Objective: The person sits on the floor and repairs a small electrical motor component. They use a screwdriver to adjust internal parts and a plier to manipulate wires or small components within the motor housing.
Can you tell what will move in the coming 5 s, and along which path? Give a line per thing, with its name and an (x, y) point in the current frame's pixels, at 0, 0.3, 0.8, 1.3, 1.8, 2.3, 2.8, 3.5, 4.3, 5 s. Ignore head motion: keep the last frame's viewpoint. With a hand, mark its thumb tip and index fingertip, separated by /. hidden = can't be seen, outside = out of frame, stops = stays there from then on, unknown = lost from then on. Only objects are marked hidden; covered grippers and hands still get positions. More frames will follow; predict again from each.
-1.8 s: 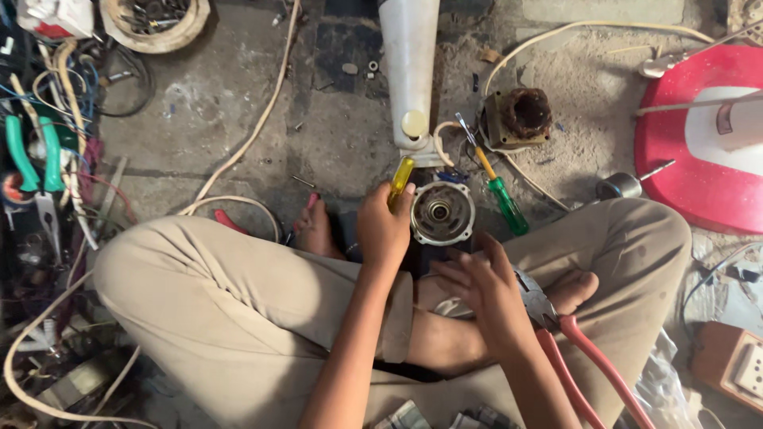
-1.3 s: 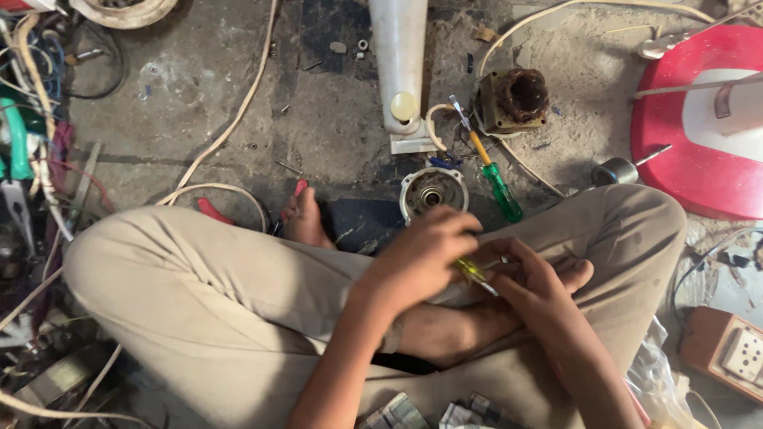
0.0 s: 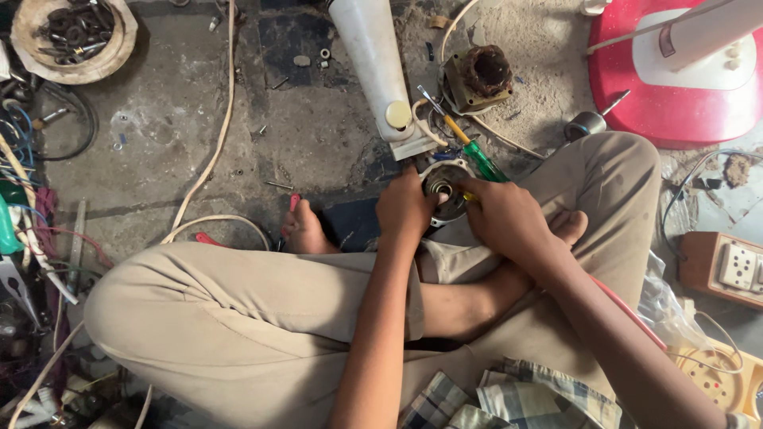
yellow-handled screwdriver: (469, 195) (464, 190) (470, 200) (476, 210) (474, 208) (466, 202) (463, 206) (474, 216) (524, 263) (548, 50)
red-handled pliers: (608, 294) (608, 294) (608, 294) (608, 294) (608, 294) (608, 294) (608, 294) (608, 294) (565, 270) (544, 106)
left hand: (445, 198)/(417, 180) (438, 172)/(421, 183) (435, 172)/(427, 189) (441, 175)/(427, 190) (438, 173)/(425, 194) (435, 180)/(425, 199) (432, 179)/(420, 196) (438, 174)/(431, 178) (445, 175)/(426, 169) (429, 182)/(425, 169)
right hand: (471, 205)/(456, 185) (472, 197)/(460, 188) (454, 207)/(454, 196) (472, 218)/(468, 201) (468, 216)/(460, 198) (465, 214)/(457, 200) (453, 222)/(451, 206) (475, 225)/(470, 206) (539, 290)/(542, 253) (540, 70)/(553, 50)

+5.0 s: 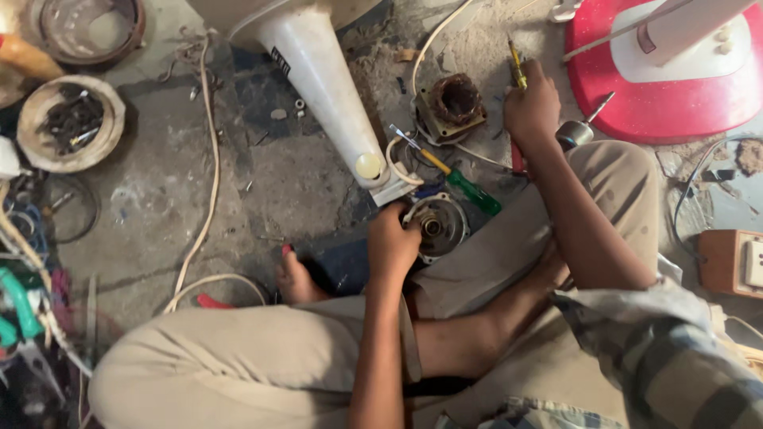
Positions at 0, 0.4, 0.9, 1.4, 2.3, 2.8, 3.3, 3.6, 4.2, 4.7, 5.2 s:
yellow-handled screwdriver: (519, 72) (540, 180) (470, 242) (474, 229) hidden hidden (477, 238) (472, 240) hidden hidden (486, 253)
round metal motor housing: (435, 226) (434, 226) (441, 223) (445, 224) (443, 221) (450, 222) (455, 229) (454, 229) (456, 230) (458, 220) (456, 230)
red-handled pliers: (525, 125) (516, 100) stops
left hand: (416, 219)/(412, 206) (417, 210)/(414, 216) (418, 203)/(418, 209) (422, 204)/(418, 211) (424, 210)/(415, 225) (430, 213)/(423, 224) (441, 221)/(427, 231) (438, 222)/(424, 229) (444, 223)/(434, 227) (441, 223)/(432, 223) (441, 221)/(428, 217)
right hand: (514, 91)/(524, 70) (532, 186)/(543, 176) (468, 248)/(461, 224) (470, 239)/(458, 217) (453, 237)/(446, 221) (460, 244)/(450, 218) (476, 248)/(466, 228) (471, 250)/(458, 227) (470, 242)/(474, 234) (469, 254)/(470, 245) (482, 261)/(485, 239)

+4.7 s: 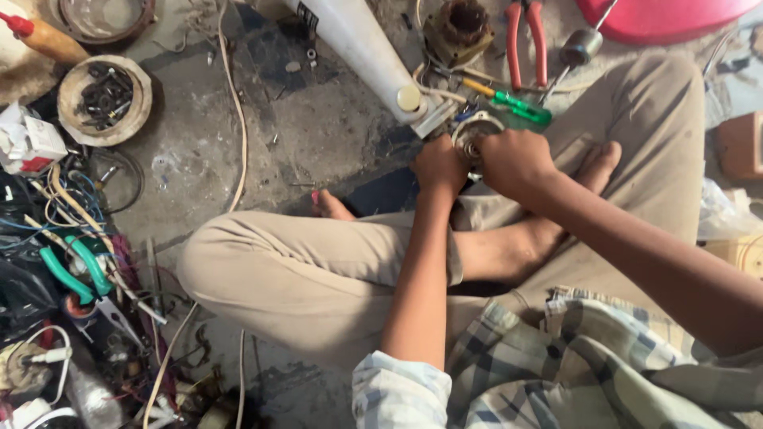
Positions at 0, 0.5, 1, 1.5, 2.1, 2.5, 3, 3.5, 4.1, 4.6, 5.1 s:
yellow-handled screwdriver: hidden (508, 156) (563, 134) (560, 130) (551, 134) (512, 123) (502, 116) (514, 106) (496, 99) (488, 99) (478, 100)
round metal motor housing: (477, 142) (476, 150) (479, 135) (480, 126) (469, 137) (439, 138) (437, 138) (438, 139) (458, 128) stops
white table fan stand: (360, 38) (360, 38) (360, 38) (347, 5) (334, 9) outside outside outside outside stops
left hand: (461, 147)/(452, 151) (461, 143)/(448, 143) (465, 126)/(460, 124) (464, 121)/(461, 113) (451, 122)/(453, 116) (434, 112)/(445, 114) (429, 111)/(446, 116) (432, 108)/(448, 117) (441, 107)/(442, 106) stops
right hand: (492, 165)/(492, 158) (505, 163)/(506, 144) (557, 137)/(557, 127) (560, 139)/(561, 125) (550, 144)/(551, 124) (513, 139)/(505, 106) (503, 129)/(488, 102) (507, 118)/(487, 100) (491, 104)/(478, 102) (490, 115)/(476, 110) (487, 116)/(473, 113)

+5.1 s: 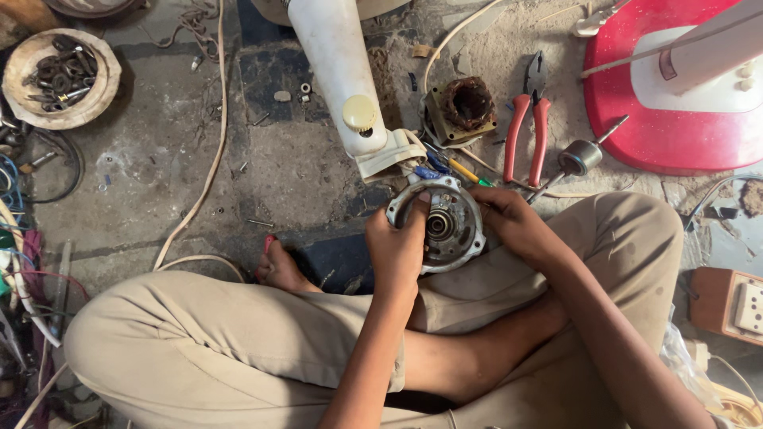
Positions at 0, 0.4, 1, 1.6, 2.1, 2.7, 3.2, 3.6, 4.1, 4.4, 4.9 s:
yellow-handled screwdriver: (466, 206) (456, 208) (444, 210) (448, 207) (452, 211) (414, 194) (455, 182) (526, 250) (482, 309) (468, 294) (449, 280)
round metal motor housing: (436, 224) (414, 231) (373, 238) (379, 240) (397, 237) (353, 250) (418, 244) stops
red-handled pliers: (531, 111) (531, 111) (531, 111) (531, 111) (531, 111) (531, 111) (531, 111) (531, 111) (531, 111) (529, 116) (583, 116)
white table fan stand: (335, 42) (324, 36) (314, 31) (311, 32) (319, 54) (311, 67) (333, 93) stops
left hand: (424, 196)/(425, 197) (400, 199)/(415, 199) (395, 204)/(397, 225) (394, 208)/(406, 219) (384, 246)/(378, 220) (357, 226)/(341, 217) (395, 222)/(387, 224) (413, 280)/(402, 251) (478, 326)/(490, 296) (466, 311)/(476, 286) (439, 293)/(452, 263)
right hand: (473, 214)/(459, 205) (490, 224)/(461, 200) (472, 229)/(437, 203) (470, 225)/(433, 200) (481, 222)/(442, 207) (409, 212)/(411, 183) (457, 197)/(457, 175) (528, 265)/(534, 233) (530, 201)/(548, 175) (496, 148)/(556, 115) (576, 122)/(566, 105)

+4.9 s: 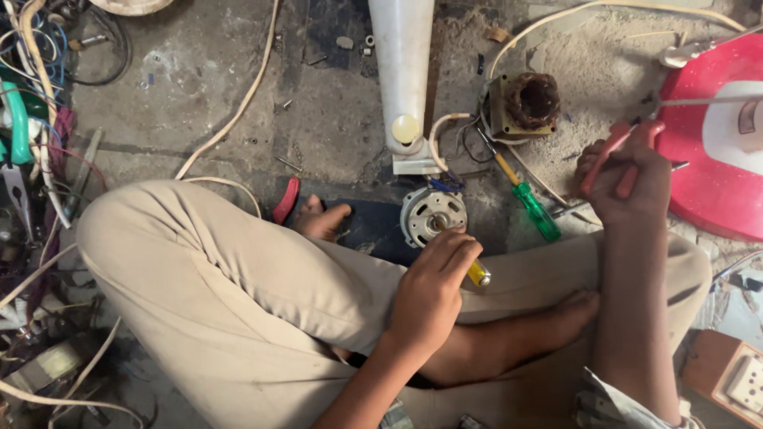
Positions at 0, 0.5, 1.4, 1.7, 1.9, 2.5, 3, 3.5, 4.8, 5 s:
yellow-handled screwdriver: (466, 260) (463, 256) (443, 205) (448, 215) (452, 217) (445, 211) (446, 214) (441, 220) (438, 197) (442, 200)
red-handled pliers: (632, 143) (626, 135) (655, 221) (540, 278) (549, 296) (570, 341) (541, 332) (535, 340) (565, 307) (557, 304)
left hand: (453, 270)/(474, 244) (447, 269)/(469, 240) (435, 213)/(443, 189) (448, 226)/(454, 206) (450, 231)/(458, 211) (440, 218)/(454, 201) (442, 220)/(450, 207) (446, 227)/(453, 216) (437, 206)/(440, 180) (432, 206)/(444, 179)
right hand: (624, 147)/(618, 128) (620, 150)/(602, 139) (609, 260)/(615, 236) (540, 303)/(572, 273) (534, 311)/(578, 291) (558, 361)/(596, 320) (551, 360)/(570, 309) (535, 358)/(546, 312) (530, 348)/(576, 310) (527, 345)/(569, 307)

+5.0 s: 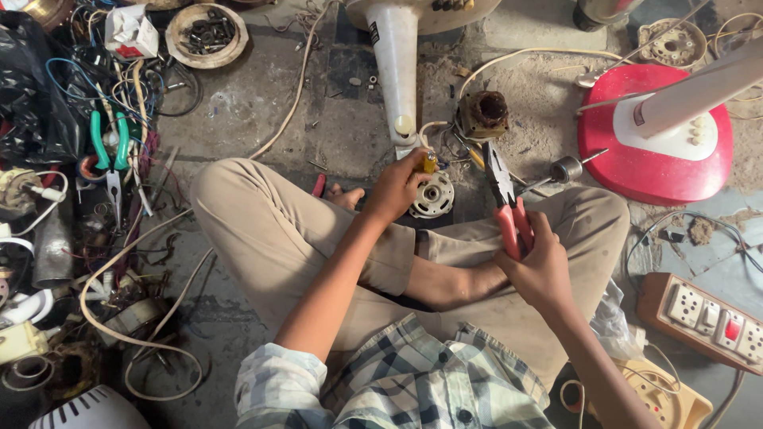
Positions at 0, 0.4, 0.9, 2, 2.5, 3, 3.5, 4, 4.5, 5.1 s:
yellow-handled screwdriver: (428, 166) (428, 171) (424, 176) hidden (434, 193) (384, 143) (405, 168) (388, 142) (395, 153) (406, 155)
round metal motor housing: (430, 194) (430, 194) (430, 194) (430, 194) (430, 194) (430, 194) (433, 192) (431, 176) (436, 170) (440, 167)
red-handled pliers: (510, 211) (503, 212) (485, 198) (483, 195) (469, 199) (519, 203) (522, 199) (516, 194) stops
left hand: (422, 172)/(427, 150) (428, 177)/(429, 157) (430, 179)/(433, 161) (433, 180)/(434, 171) (433, 189)/(438, 180) (386, 152)/(382, 147) (416, 171)/(410, 184) (401, 143)/(390, 153) (409, 150)/(402, 165) (423, 156)/(414, 160)
right hand: (499, 254)/(523, 223) (493, 255)/(515, 216) (499, 229)/(497, 183) (501, 221)/(491, 169) (479, 220)/(477, 170) (517, 241)/(536, 191) (465, 216)/(484, 179) (459, 186)/(455, 174) (468, 181)/(450, 176) (465, 178)/(452, 174)

